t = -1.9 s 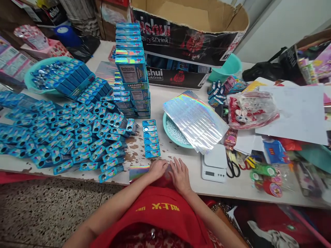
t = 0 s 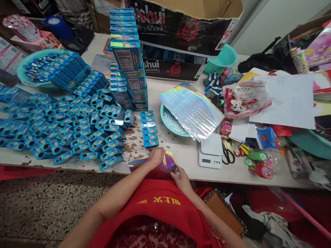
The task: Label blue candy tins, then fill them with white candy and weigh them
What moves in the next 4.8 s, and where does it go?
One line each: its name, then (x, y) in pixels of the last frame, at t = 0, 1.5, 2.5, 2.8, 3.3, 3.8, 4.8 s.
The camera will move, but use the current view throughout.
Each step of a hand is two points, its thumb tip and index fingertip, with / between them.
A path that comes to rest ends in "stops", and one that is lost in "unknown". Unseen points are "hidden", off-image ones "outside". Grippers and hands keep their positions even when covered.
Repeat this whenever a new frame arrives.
holographic sticker sheet: (154, 165) (165, 176) (146, 199) (147, 191) (151, 170) (151, 165) (151, 164)
left hand: (164, 151)/(163, 153) (136, 162)/(134, 163) (119, 192)/(119, 184) (156, 189)/(153, 189) (132, 164)/(133, 166) (164, 155)/(165, 158) (169, 146)/(173, 146)
right hand: (172, 172)/(173, 165) (191, 192)/(186, 182) (176, 202)/(174, 199) (166, 191)/(169, 191) (171, 160)/(168, 160) (171, 155)/(168, 152) (177, 146)/(180, 151)

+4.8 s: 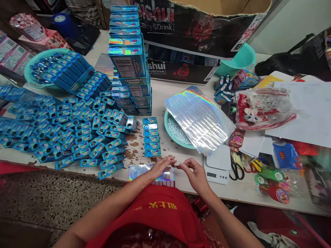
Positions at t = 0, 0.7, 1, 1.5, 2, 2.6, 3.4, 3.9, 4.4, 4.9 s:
holographic sticker strip: (175, 166) (150, 162) (149, 154) (149, 154) (151, 154) hidden hidden hidden hidden hidden
holographic sticker strip: hidden hidden hidden hidden hidden hidden hidden (162, 160) (149, 146) (152, 146)
left hand: (172, 160)/(176, 158) (145, 163)/(145, 159) (141, 154)/(142, 154) (140, 152)/(142, 152) (146, 154)/(146, 153) (160, 170)/(161, 165) (163, 164)/(163, 169) (159, 162)/(159, 168) (142, 148)/(144, 145) (145, 148)/(146, 147)
right hand: (181, 163)/(184, 168) (153, 160)/(155, 162) (152, 152)/(154, 155) (153, 151)/(155, 153) (153, 150)/(160, 149) (168, 167)/(170, 168) (169, 176)/(169, 178) (164, 157)/(166, 159) (152, 144)/(154, 146) (154, 144)/(159, 144)

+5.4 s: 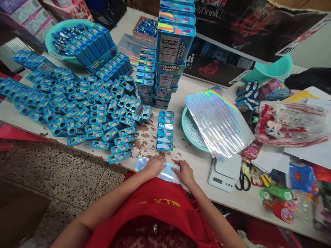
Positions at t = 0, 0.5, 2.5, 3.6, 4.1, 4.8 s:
holographic sticker strip: hidden hidden hidden hidden (169, 169) (162, 129)
left hand: (164, 165)/(164, 163) (167, 159)/(166, 163) (157, 132)/(157, 130) (162, 158)/(161, 161) (161, 157)/(162, 159) (156, 127)/(158, 127)
right hand: (173, 166)/(175, 164) (172, 171)/(169, 164) (166, 132)/(173, 131) (169, 168)/(166, 162) (171, 167)/(171, 169) (166, 127)/(167, 128)

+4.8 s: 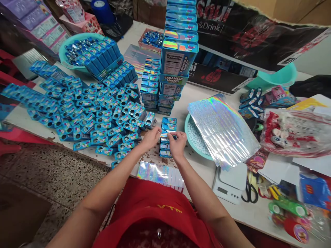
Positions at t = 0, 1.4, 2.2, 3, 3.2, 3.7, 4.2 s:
holographic sticker strip: hidden hidden (168, 169) (166, 126) (166, 126) hidden hidden
left hand: (160, 134)/(162, 133) (161, 167)/(162, 170) (164, 163)/(167, 161) (159, 125)/(162, 123) (160, 126)/(161, 123) (156, 153)/(156, 153) (161, 166)/(160, 169)
right hand: (169, 134)/(170, 135) (169, 173)/(168, 166) (173, 167)/(173, 170) (171, 125)/(171, 125) (171, 126)/(174, 124) (177, 137)/(176, 137) (165, 171)/(162, 165)

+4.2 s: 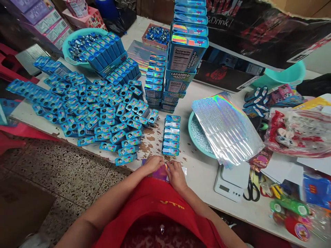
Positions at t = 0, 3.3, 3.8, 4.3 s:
tray of blue candy tins: (171, 135) (134, 68) (146, 50) (151, 63)
left hand: (164, 163)/(162, 166) (119, 57)/(139, 69) unknown
right hand: (167, 168)/(165, 161) (137, 65)/(150, 60) (136, 61)/(146, 42) (138, 120)/(135, 112)

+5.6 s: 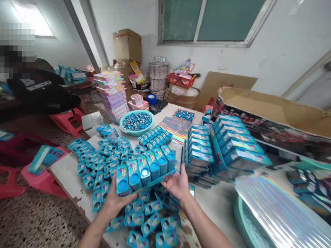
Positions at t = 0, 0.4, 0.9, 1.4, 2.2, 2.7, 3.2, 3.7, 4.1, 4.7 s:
tray of blue candy tins: (146, 172) outside (234, 240) (229, 239) (226, 237) stops
left hand: (135, 189)/(121, 167) (201, 246)/(199, 210) (214, 216)/(210, 200) outside outside outside outside outside outside outside
right hand: (182, 160)/(165, 164) outside outside outside outside outside outside outside outside outside

